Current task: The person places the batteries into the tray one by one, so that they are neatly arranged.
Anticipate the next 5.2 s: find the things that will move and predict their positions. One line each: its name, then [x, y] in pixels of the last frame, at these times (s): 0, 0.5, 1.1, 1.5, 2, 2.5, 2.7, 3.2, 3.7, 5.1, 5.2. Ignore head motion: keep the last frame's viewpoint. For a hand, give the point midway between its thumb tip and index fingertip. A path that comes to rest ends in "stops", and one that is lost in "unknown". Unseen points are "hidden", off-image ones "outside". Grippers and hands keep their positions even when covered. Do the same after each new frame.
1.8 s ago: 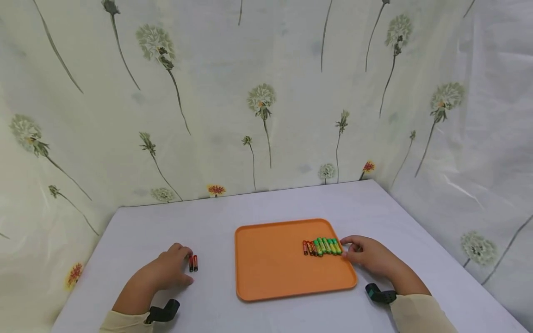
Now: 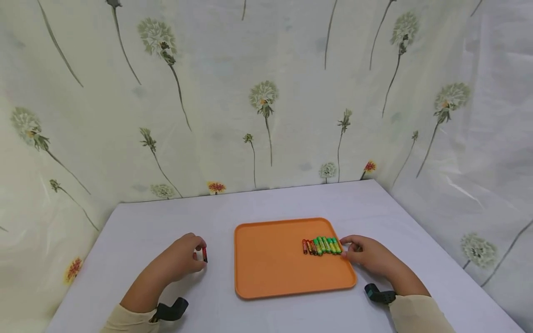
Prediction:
red and black battery: [204, 253] [222, 247] [248, 240] [264, 241] [284, 241] [297, 240] [300, 243] [302, 246] stops
left hand: [218, 255] [236, 248] [260, 240] [276, 242] [296, 242] [307, 240] [310, 242] [313, 244] [314, 245] [261, 231] [254, 228]

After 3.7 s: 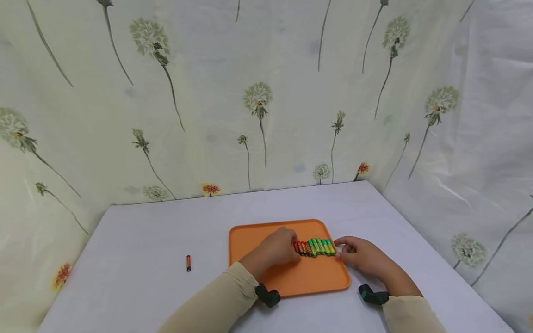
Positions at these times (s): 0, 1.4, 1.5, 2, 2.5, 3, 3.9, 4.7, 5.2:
red and black battery: [188, 263] [188, 263] [188, 263] [188, 263] [188, 263] [187, 261] [202, 249] [255, 247] [278, 244]
left hand: [308, 246] [255, 232] [248, 229] [209, 244] [207, 259] [204, 261] [220, 251] [270, 248] [291, 246]

